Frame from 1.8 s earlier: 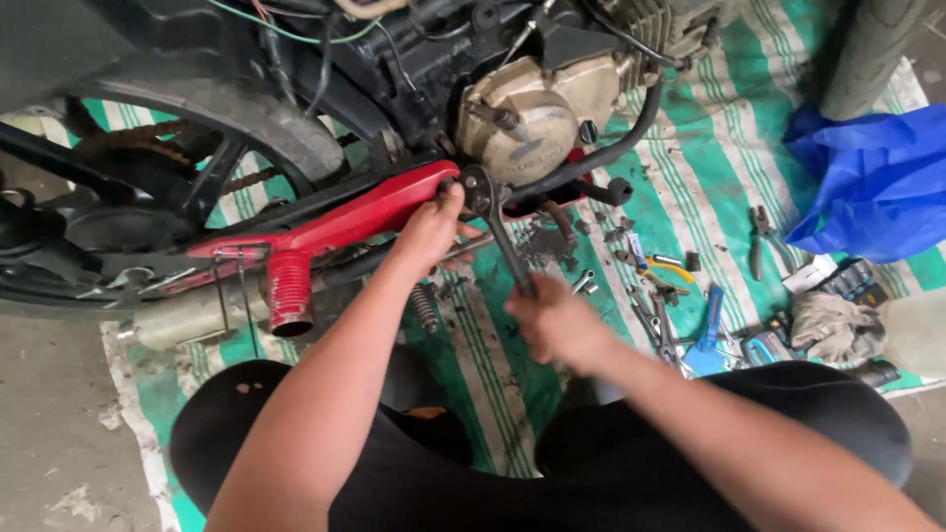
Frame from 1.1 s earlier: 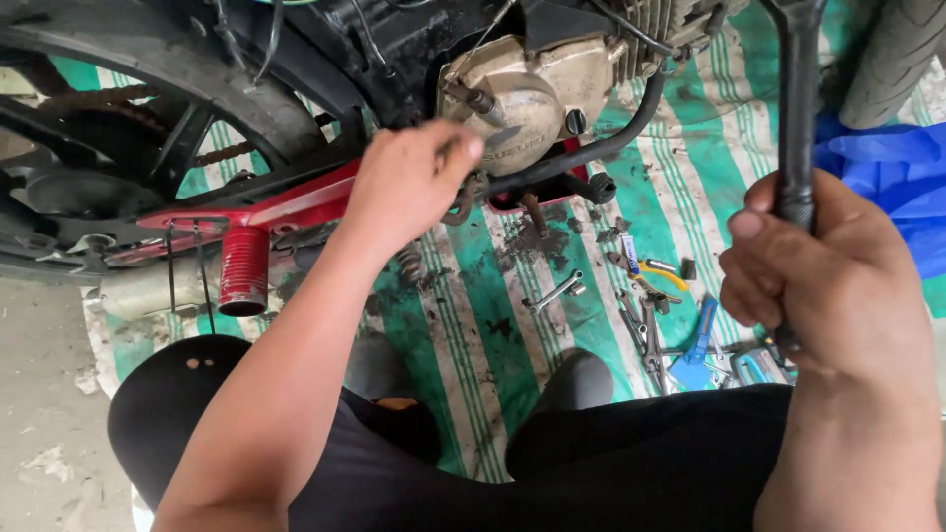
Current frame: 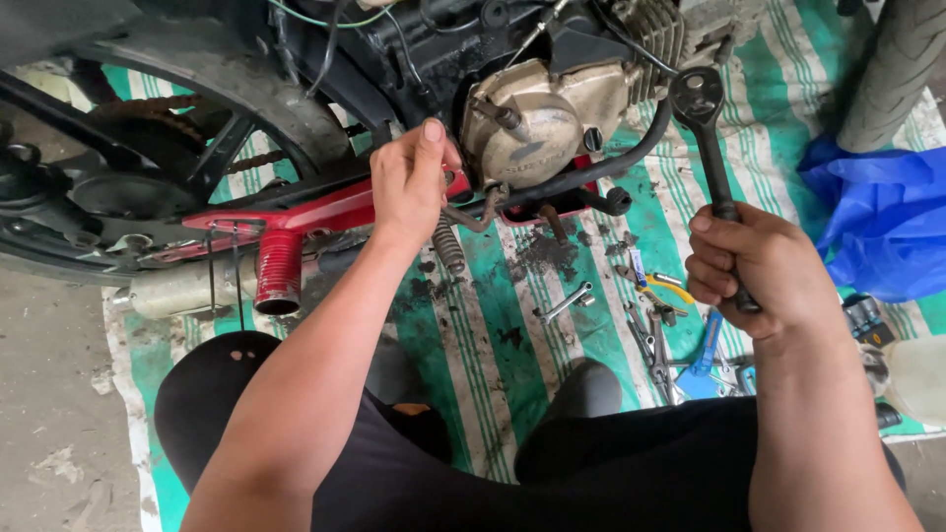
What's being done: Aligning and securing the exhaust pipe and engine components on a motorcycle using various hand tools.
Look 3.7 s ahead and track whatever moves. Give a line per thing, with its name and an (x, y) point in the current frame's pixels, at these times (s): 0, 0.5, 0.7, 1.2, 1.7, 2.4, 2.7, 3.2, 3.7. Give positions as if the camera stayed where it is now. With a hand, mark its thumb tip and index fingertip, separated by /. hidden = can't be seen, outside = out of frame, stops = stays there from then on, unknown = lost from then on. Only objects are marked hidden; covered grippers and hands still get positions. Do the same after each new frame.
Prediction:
black ratchet wrench: (715, 177) (813, 282) (842, 314) (710, 353) (742, 362) stops
left hand: (431, 125)/(456, 170) (405, 125)/(436, 146) (433, 138)/(432, 136) (443, 157)/(445, 146) (437, 185)/(433, 142) (392, 145)/(421, 149) (380, 132)/(412, 165) (395, 136)/(428, 172) (440, 194)/(418, 157)

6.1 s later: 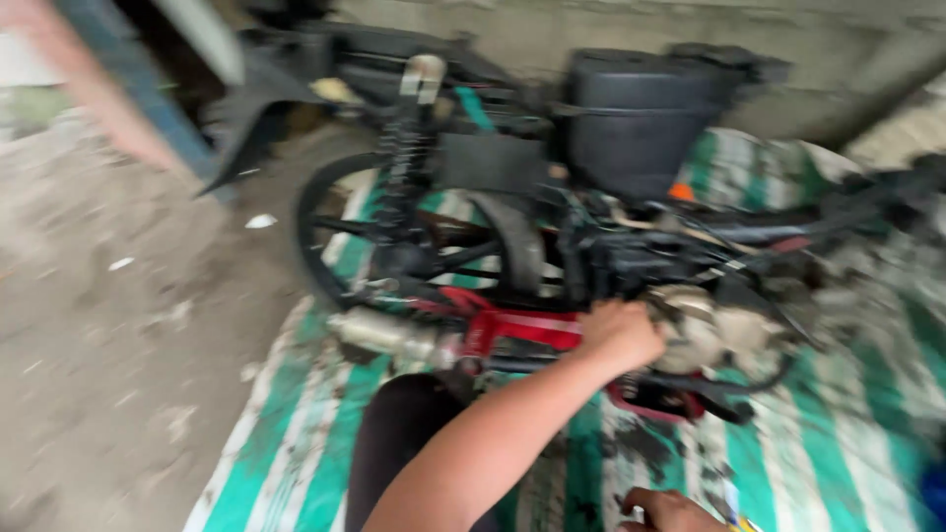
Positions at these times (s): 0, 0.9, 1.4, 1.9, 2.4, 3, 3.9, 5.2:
left hand: (658, 328)/(634, 327) (581, 393)/(557, 385) (623, 368)/(595, 356) (629, 297)/(622, 283) (576, 314)/(569, 304) (572, 318)/(569, 311) (573, 318)/(566, 305) (594, 297)/(618, 282)
right hand: (627, 526)/(631, 512) (611, 527)/(620, 509) (609, 531)/(622, 518) outside (619, 530)/(637, 529) (632, 523)/(635, 513) (643, 524)/(647, 511) outside/(644, 526)

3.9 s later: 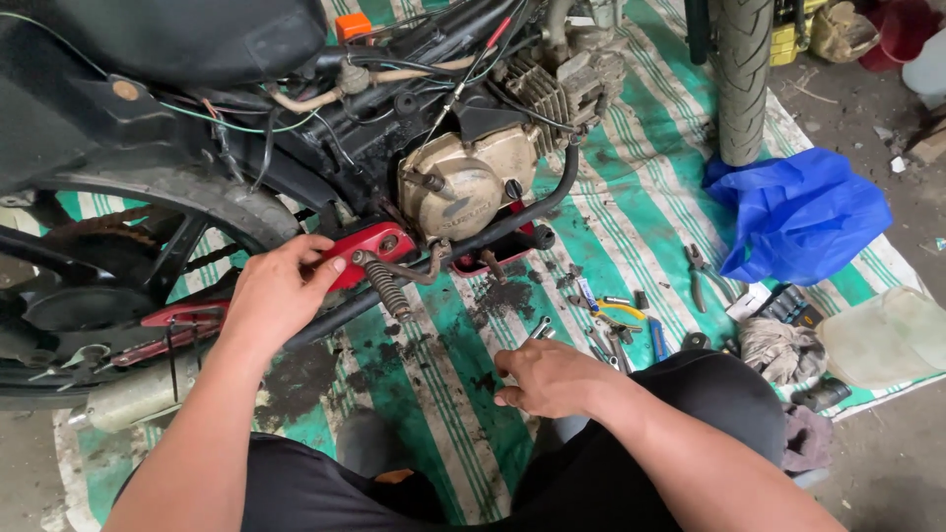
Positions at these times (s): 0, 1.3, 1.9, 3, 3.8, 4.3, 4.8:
left hand: (335, 264)/(328, 252) (326, 235)/(337, 204) (393, 183)/(404, 106) (392, 184)/(395, 150) (399, 177)/(405, 145) stops
right hand: (506, 399)/(509, 381) (502, 412)/(514, 395) (504, 417)/(509, 395) stops

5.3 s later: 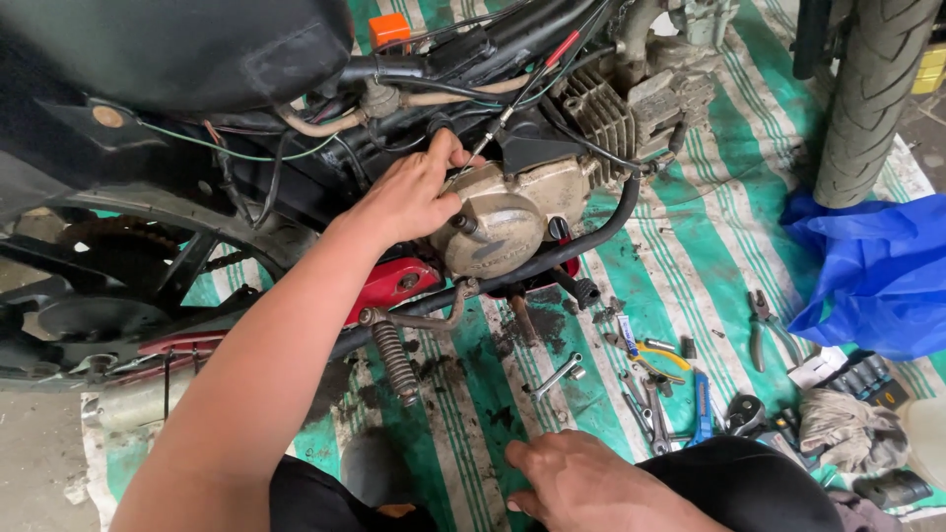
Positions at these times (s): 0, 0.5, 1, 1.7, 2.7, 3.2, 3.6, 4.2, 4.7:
left hand: (443, 197)/(450, 162) (440, 199)/(445, 159) (402, 212)/(399, 167) (403, 238)/(400, 201) (401, 232)/(394, 199) (403, 238)/(396, 207) (404, 236)/(397, 204) (404, 236)/(395, 206) (406, 236)/(394, 216)

